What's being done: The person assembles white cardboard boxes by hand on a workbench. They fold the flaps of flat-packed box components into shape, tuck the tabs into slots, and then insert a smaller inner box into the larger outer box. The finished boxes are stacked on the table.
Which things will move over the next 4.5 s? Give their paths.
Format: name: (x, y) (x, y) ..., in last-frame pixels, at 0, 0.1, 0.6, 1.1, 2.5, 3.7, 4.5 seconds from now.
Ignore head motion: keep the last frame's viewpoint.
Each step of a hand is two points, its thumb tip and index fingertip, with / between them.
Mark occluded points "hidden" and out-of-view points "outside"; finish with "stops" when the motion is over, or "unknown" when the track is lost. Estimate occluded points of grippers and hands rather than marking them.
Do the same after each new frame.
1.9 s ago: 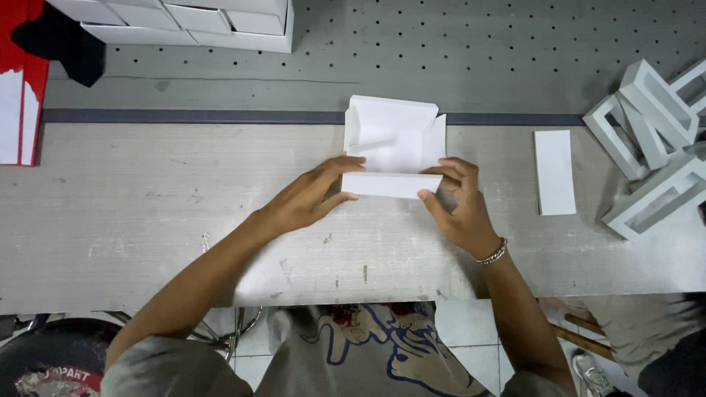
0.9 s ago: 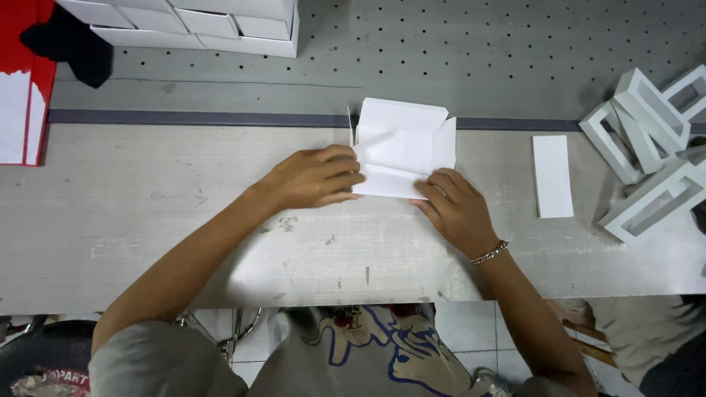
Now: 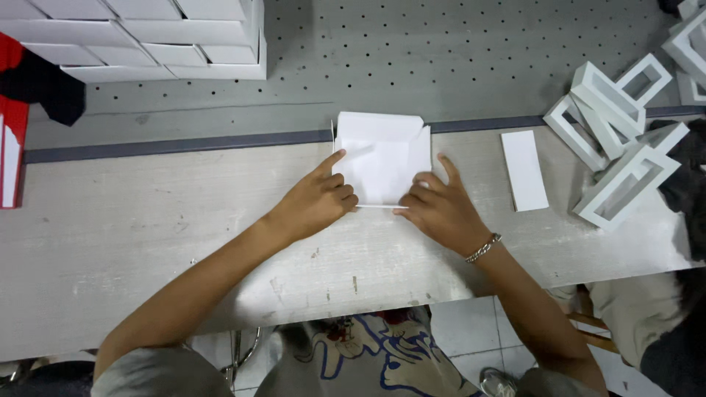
white cardboard box tray: (382, 162) (385, 164) (388, 172) (392, 153) (379, 141) (392, 154) (370, 166)
left hand: (352, 204)/(350, 201) (348, 203)/(348, 202) (359, 209)/(361, 210) (374, 211)/(375, 209) (369, 200)/(370, 183) (367, 186)/(366, 198) (374, 259)/(374, 221)
right hand: (394, 209)/(407, 205) (393, 214)/(404, 213) (383, 237)/(391, 230) (403, 206)/(396, 196) (388, 200)/(388, 193) (378, 223)/(390, 215) (368, 233)/(385, 220)

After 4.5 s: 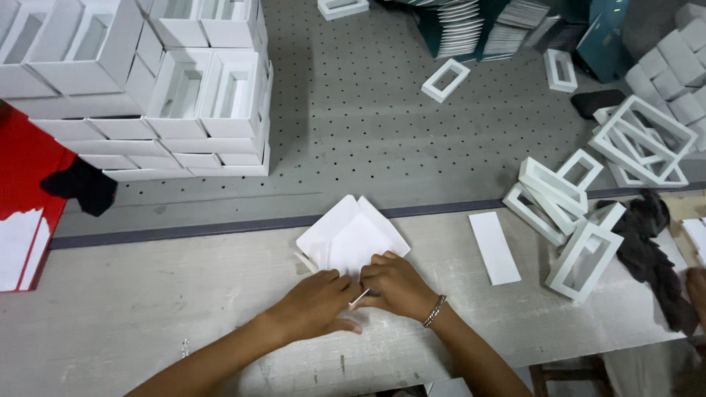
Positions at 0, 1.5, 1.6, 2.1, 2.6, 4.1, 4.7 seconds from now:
white cardboard box tray: (353, 245) (356, 256) (356, 254) (360, 255) (370, 296) (364, 297) (363, 299)
left hand: (359, 333)/(358, 296) (325, 301)/(328, 290) (317, 283)/(321, 272) (347, 311)/(359, 300) (326, 326)/(351, 323) (332, 345)/(332, 326) (340, 330)/(343, 325)
right hand: (353, 307)/(369, 295) (394, 285)/(390, 281) (382, 292)/(383, 285) (375, 294)/(378, 295) (408, 270)/(393, 258) (422, 311)/(397, 305) (418, 320)/(407, 308)

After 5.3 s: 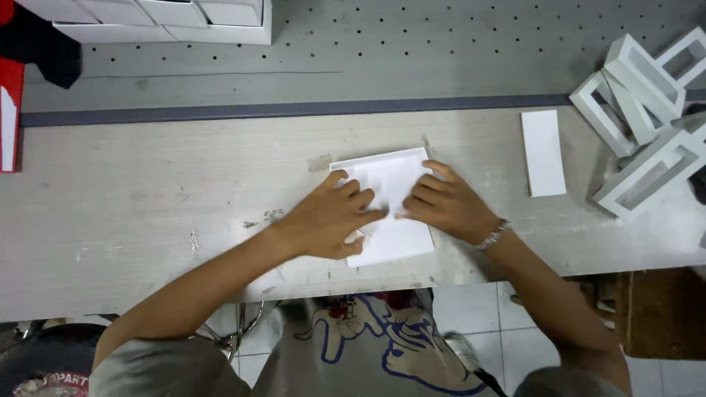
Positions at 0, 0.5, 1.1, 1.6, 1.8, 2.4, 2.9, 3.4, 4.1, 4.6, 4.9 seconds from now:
white cardboard box tray: (385, 204) (374, 193) (373, 190) (372, 190) (372, 190) (378, 174) (383, 171) (383, 169) (381, 165) (367, 179) (367, 172)
left hand: (366, 241)/(376, 217) (351, 187)/(353, 184) (354, 186)/(350, 185) (353, 199)/(357, 195) (329, 212)/(358, 189) (328, 197)/(355, 185) (344, 196)/(357, 163) (346, 193)/(345, 184) (359, 186)/(350, 184) (361, 207)/(365, 209) (362, 199)/(362, 197)
right hand: (400, 216)/(407, 207) (388, 196)/(392, 193) (384, 192)/(388, 191) (388, 208)/(388, 189) (404, 262)/(384, 191) (406, 204)/(393, 197) (408, 177)/(416, 171) (396, 197)/(403, 183) (385, 191)/(395, 194) (393, 230)/(389, 213) (390, 208)/(380, 203)

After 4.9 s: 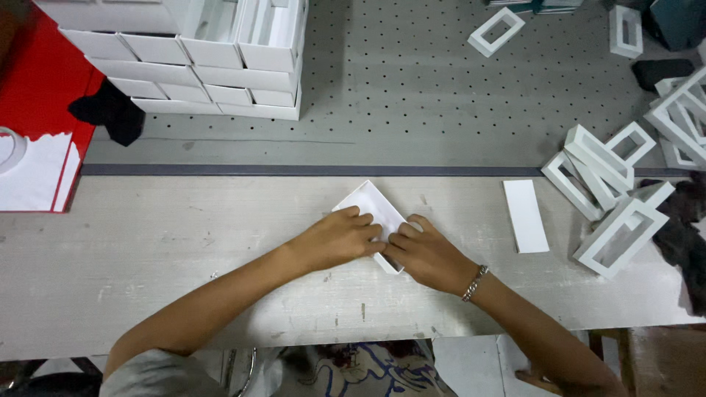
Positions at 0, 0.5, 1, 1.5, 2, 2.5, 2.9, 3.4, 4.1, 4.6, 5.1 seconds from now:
white cardboard box tray: (375, 224) (376, 213) (377, 214) (376, 212) (390, 212) (394, 219) (390, 221) (394, 220) (375, 225) (370, 231) (374, 236)
left hand: (371, 247)/(371, 246) (373, 241)/(370, 231) (373, 241)/(372, 232) (375, 241)/(372, 230) (356, 242)/(355, 232) (368, 247)/(371, 250) (357, 276)/(365, 257) (371, 267)/(366, 248) (341, 251)/(344, 240) (342, 259)/(342, 203) (346, 262)/(350, 211)
right hand: (394, 257)/(386, 252) (394, 257)/(397, 252) (395, 260)/(396, 254) (388, 250)/(397, 247) (362, 249)/(368, 240) (371, 259)/(384, 255) (370, 263)/(381, 255) (372, 263)/(376, 249) (464, 232)/(480, 204) (521, 231)/(543, 222) (545, 227)/(559, 220)

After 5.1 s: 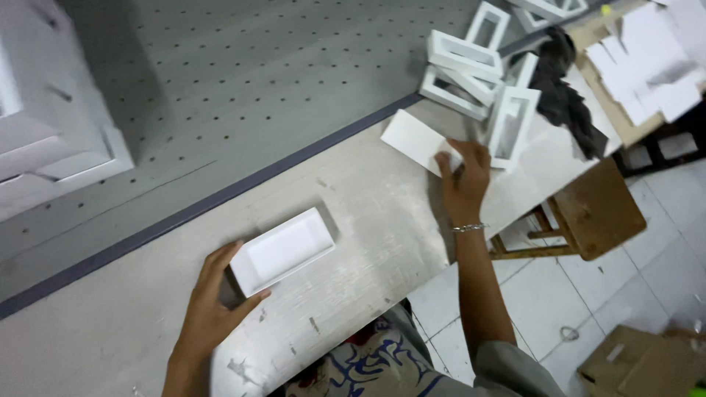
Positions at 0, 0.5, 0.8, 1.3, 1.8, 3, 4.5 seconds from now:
white rectangular card: (421, 143) (427, 152) (321, 221) (303, 243) (289, 241) (283, 247) (289, 256)
left hand: (266, 294)/(242, 242) (267, 292)/(228, 231) (265, 297)/(236, 245) (262, 307)/(234, 252) (261, 305)/(234, 254) (287, 302)/(268, 275) (274, 307)/(256, 264)
right hand: (440, 154)/(449, 141) (441, 164)/(444, 160) (348, 221)/(353, 216) (312, 208)/(337, 222) (301, 211)/(324, 226) (306, 222)/(307, 208) (475, 155)/(519, 144)

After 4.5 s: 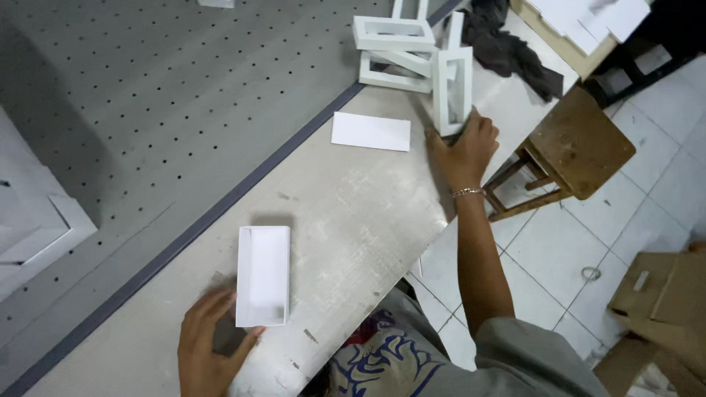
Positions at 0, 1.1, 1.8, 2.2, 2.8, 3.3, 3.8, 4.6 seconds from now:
white cardboard box tray: (264, 276) (256, 288) (257, 292) (254, 292) (267, 282) (263, 282) (268, 293) (222, 260)
white windowed box insert: (452, 90) (265, 277) (261, 285) (259, 287) (271, 278) (268, 279) (273, 289) (228, 256)
left hand: (263, 331)/(233, 294) (244, 331)/(187, 296) (242, 333)/(212, 302) (229, 329)/(219, 305) (233, 320)/(233, 302) (246, 315)/(236, 294) (291, 333)/(268, 309) (222, 290)/(190, 287)
right hand: (429, 131)/(470, 109) (309, 282)/(279, 229) (300, 284)/(267, 245) (296, 274)/(270, 249) (299, 268)/(282, 254) (295, 271)/(277, 255) (271, 306)/(239, 267) (277, 278)/(257, 253)

